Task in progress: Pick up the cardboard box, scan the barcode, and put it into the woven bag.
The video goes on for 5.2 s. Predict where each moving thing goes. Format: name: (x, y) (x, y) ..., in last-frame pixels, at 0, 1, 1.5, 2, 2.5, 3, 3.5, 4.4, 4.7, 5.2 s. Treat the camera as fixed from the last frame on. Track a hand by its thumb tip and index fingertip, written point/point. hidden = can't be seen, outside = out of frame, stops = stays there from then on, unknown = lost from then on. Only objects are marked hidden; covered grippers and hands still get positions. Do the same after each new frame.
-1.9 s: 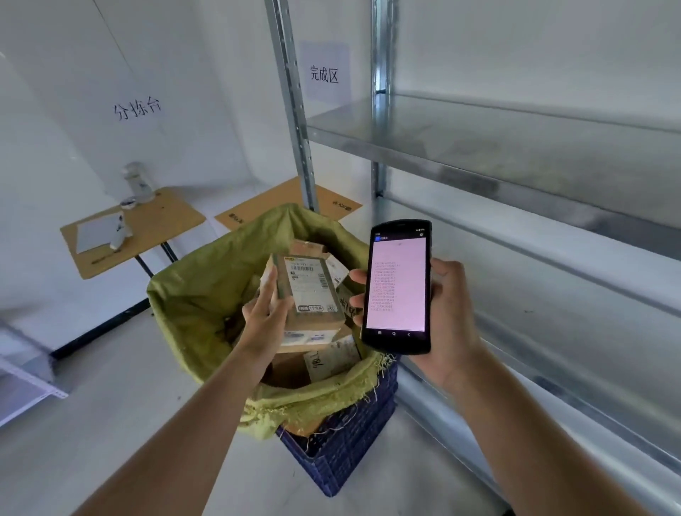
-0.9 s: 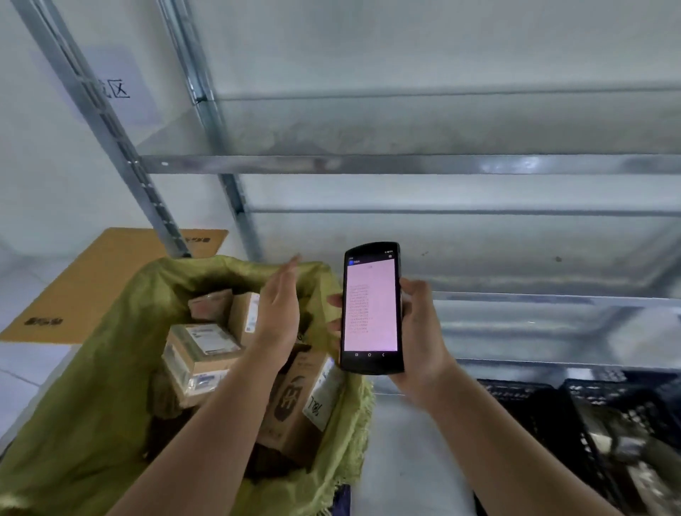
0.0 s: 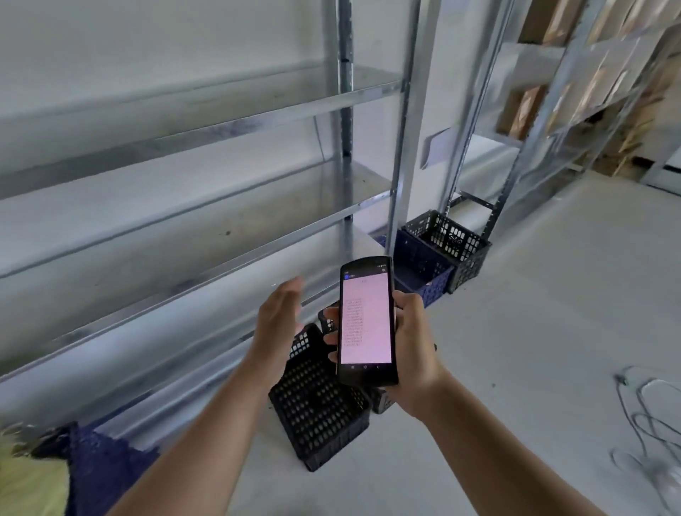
black handheld barcode scanner: (367, 320) (418, 260) (419, 293) (415, 327) (417, 336) (415, 297) (449, 220) (543, 95) (575, 53) (627, 44)
taped cardboard box marked 7786: hidden (386, 352) (386, 352) (381, 348) (381, 349) (383, 319) (407, 245) (449, 90) (455, 23) outside
left hand: (300, 285)/(308, 274) (378, 270)/(380, 271) (390, 305)/(391, 303) (400, 348)/(379, 351) (390, 354)/(369, 352) (386, 321)/(363, 327) (411, 243)/(380, 260) (455, 103)/(410, 90) (468, 65)/(397, 5) outside
right hand: (393, 294)/(344, 302) (423, 248)/(404, 262) (422, 284)/(410, 295) (416, 319)/(407, 330) (418, 327)/(407, 335) (417, 288)/(403, 298) (449, 207)/(441, 220) (565, 57)/(515, 80) (619, 1)/(542, 24) outside/(587, 5)

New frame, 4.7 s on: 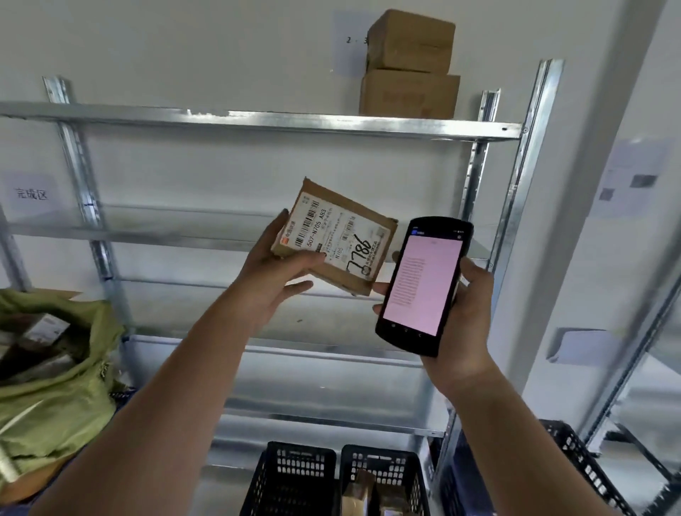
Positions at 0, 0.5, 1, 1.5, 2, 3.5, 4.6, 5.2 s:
black handheld barcode scanner: (424, 285) (418, 292) (434, 298) (428, 326) (434, 347) (47, 302) (75, 293) (130, 310)
taped cardboard box marked 7786: (336, 236) (337, 220) (359, 211) (355, 224) (354, 230) (13, 320) (68, 333) (68, 333)
left hand: (326, 264)/(302, 218) (304, 212)/(295, 205) (328, 242)/(320, 175) (327, 251)/(337, 200) (328, 258)/(339, 208) outside (51, 289)/(57, 287) (120, 278)/(136, 281)
right hand: (454, 258)/(404, 255) (452, 267)/(397, 253) (477, 271)/(417, 257) (446, 270)/(374, 286) (444, 293)/(376, 319) (62, 285)/(38, 291) (88, 284)/(74, 286) (142, 302)/(138, 300)

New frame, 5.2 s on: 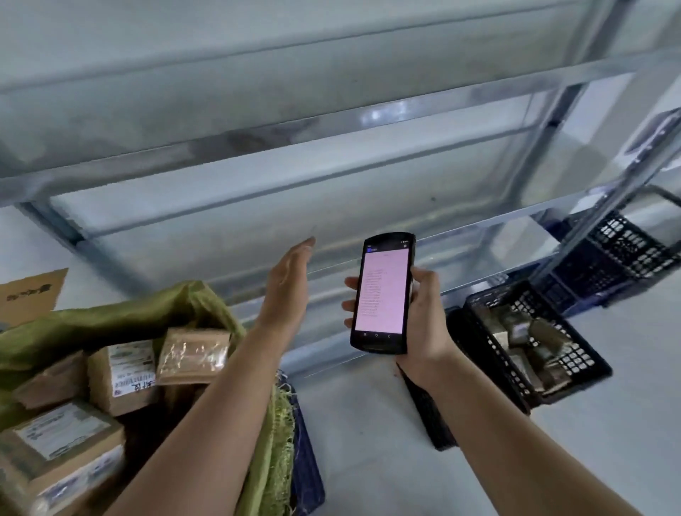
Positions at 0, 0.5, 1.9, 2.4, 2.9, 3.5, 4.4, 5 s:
black handheld barcode scanner: (383, 293) outside (664, 310) (611, 330) (617, 332) (658, 303) outside outside
flat cardboard box with white label: hidden hidden (604, 306) (558, 329) (557, 332) (591, 296) outside outside
left hand: (307, 245)/(315, 236) (634, 299)/(612, 298) (602, 307)/(600, 308) (570, 333)/(551, 328) (565, 334)/(544, 318) (598, 306)/(576, 296) outside outside
right hand: (411, 272)/(367, 268) outside/(661, 342) (671, 302)/(649, 308) (619, 322)/(599, 331) (621, 327)/(607, 328) (666, 294)/(640, 301) outside outside

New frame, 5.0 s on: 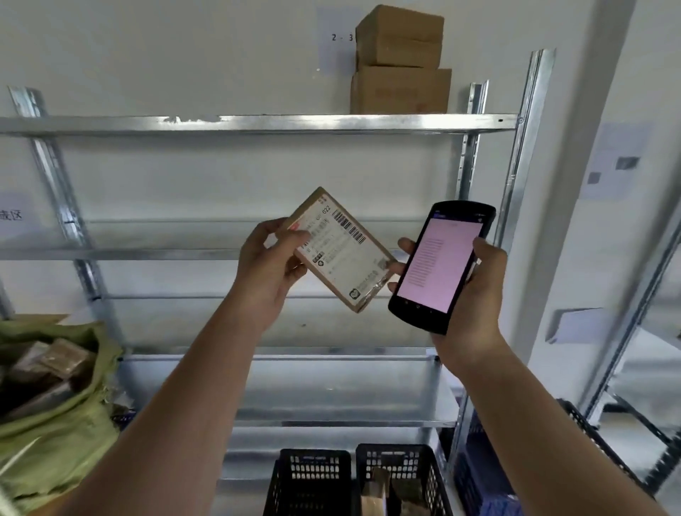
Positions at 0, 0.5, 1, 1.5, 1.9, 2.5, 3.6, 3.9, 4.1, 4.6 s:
black handheld barcode scanner: (442, 266) (381, 270) (390, 266) (377, 299) (364, 310) (321, 293) (35, 315) (8, 316) (22, 318) (28, 315)
flat cardboard box with white label: (338, 249) (299, 231) (310, 201) (324, 216) (314, 219) (289, 229) (2, 341) outside outside outside
left hand: (310, 236)/(297, 230) (272, 201)/(267, 216) (310, 253)/(287, 186) (309, 262)/(305, 203) (303, 265)/(297, 207) (281, 272)/(282, 223) (1, 373)/outside outside outside outside
right hand: (468, 241)/(424, 232) (401, 242)/(368, 233) (418, 240)/(372, 231) (388, 254)/(333, 269) (372, 263)/(314, 283) (336, 249)/(274, 262) (39, 294)/(15, 305) (18, 297)/outside (31, 302)/(4, 313) (40, 301)/(16, 308)

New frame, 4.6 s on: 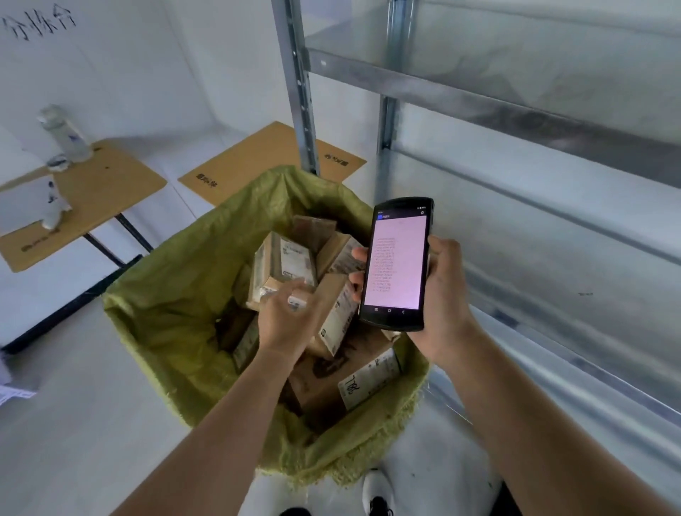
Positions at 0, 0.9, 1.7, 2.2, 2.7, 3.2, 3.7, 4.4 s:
black handheld barcode scanner: (397, 264) outside hidden outside outside outside outside outside
flat cardboard box with white label: (329, 315) (299, 418) hidden hidden hidden hidden hidden hidden
left hand: (322, 288)/(310, 276) outside unknown
right hand: (422, 240)/(377, 236) outside unknown

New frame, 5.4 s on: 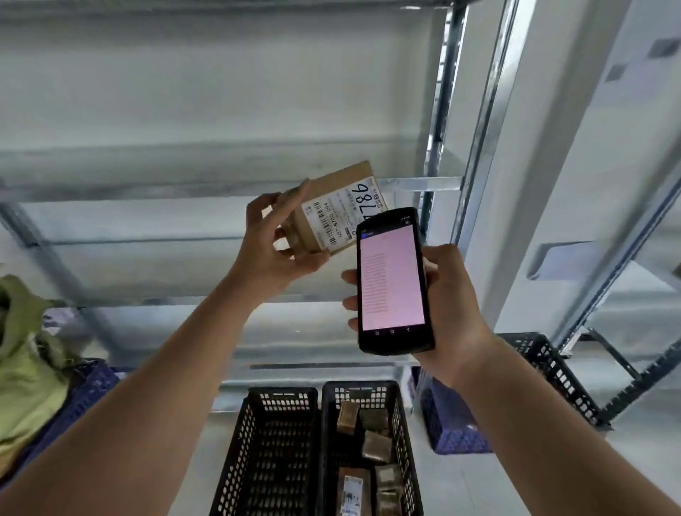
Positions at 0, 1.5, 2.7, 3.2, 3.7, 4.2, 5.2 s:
black handheld barcode scanner: (393, 281) (365, 271) (375, 289) (377, 270) (379, 239) (386, 195) (377, 227)
thick cardboard box marked 7786: (334, 211) (297, 78) (291, 93) (290, 105) (282, 120) (262, 123) (271, 155)
left hand: (325, 260)/(305, 189) (287, 179)/(254, 39) (290, 185)/(243, 58) (287, 190)/(241, 78) (277, 199)/(237, 88) (249, 177)/(179, 64) (270, 179)/(189, 141)
right hand: (417, 248)/(362, 251) (388, 162)/(241, 209) (387, 194)/(256, 242) (393, 182)/(271, 222) (400, 167)/(295, 193) (427, 123)/(338, 146) (423, 177)/(357, 178)

